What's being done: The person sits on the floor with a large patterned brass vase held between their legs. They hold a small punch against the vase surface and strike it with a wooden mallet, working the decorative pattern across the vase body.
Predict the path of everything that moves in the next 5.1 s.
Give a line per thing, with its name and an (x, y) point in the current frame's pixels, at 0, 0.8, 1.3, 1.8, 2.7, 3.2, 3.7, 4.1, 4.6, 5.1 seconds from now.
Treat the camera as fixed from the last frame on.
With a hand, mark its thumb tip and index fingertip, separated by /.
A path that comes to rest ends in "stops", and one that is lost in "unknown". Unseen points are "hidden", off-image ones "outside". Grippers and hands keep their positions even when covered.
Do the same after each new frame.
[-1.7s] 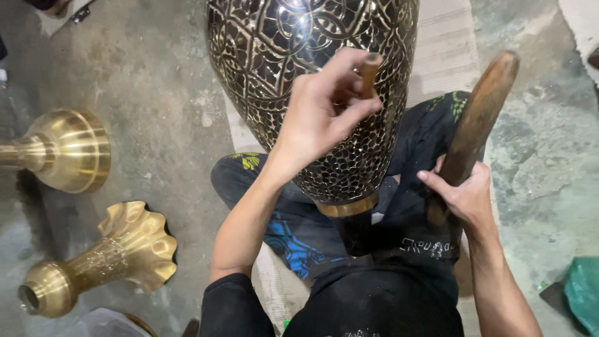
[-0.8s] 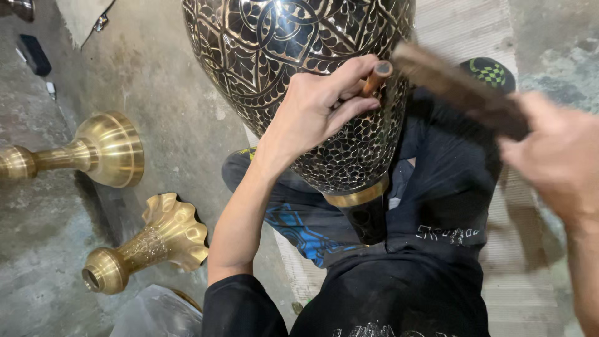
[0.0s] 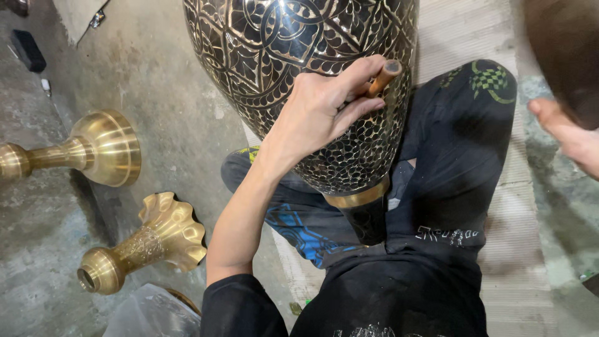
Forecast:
small orange-brown punch: (383, 79) (388, 78) (389, 77) (391, 74) (380, 69) (376, 69) (373, 76) (373, 76) (380, 69) (379, 72)
flat wooden mallet: (566, 61) (540, 71) (508, 84) (509, 74) (579, 56) (462, 79) (483, 72) (484, 73) (543, 54) (487, 71)
right hand: (526, 97)/(534, 75) (519, 124)/(531, 97) (518, 111)/(527, 100) (531, 115)/(530, 91) (527, 106)/(527, 84) (500, 120)/(507, 95) (541, 105)/(528, 73) (518, 91)/(514, 75) (509, 81)/(514, 73) (517, 94)/(521, 89)

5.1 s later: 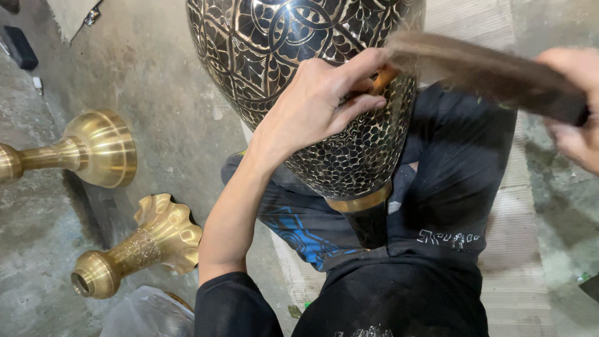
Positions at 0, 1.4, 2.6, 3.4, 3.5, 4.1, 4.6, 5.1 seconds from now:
small orange-brown punch: (385, 77) (388, 66) (395, 66) (396, 66) (397, 66) (398, 63) (398, 54) (400, 61)
flat wooden mallet: (489, 76) (482, 66) (547, 61) (513, 69) (553, 60) (564, 61) (478, 72) (488, 71)
left hand: (384, 101)/(392, 54) (383, 93)/(390, 51) (387, 95)/(402, 46) (387, 94)/(404, 47) (386, 95)/(403, 49) (388, 92)/(404, 47) (388, 83)/(400, 40) (388, 87)/(407, 43)
right hand: (517, 99)/(522, 94) (533, 105)/(530, 69) (515, 102)/(525, 73) (518, 111)/(512, 95) (513, 109)/(513, 95) (514, 111)/(517, 96) (505, 124)/(510, 93) (511, 117)/(528, 84)

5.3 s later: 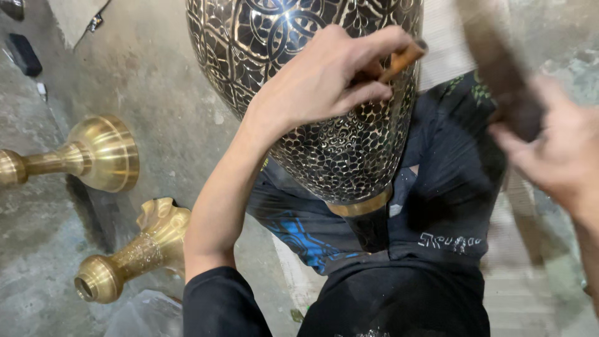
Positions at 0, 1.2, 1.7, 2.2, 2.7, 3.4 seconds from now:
flat wooden mallet: (502, 70) (555, 75) (489, 76) (536, 73) (553, 74) (562, 109)
right hand: (495, 128)/(511, 90) (496, 117)/(513, 97) (501, 120)/(519, 85) (506, 121)/(520, 94) (501, 122)/(514, 106) (510, 112)/(531, 92)

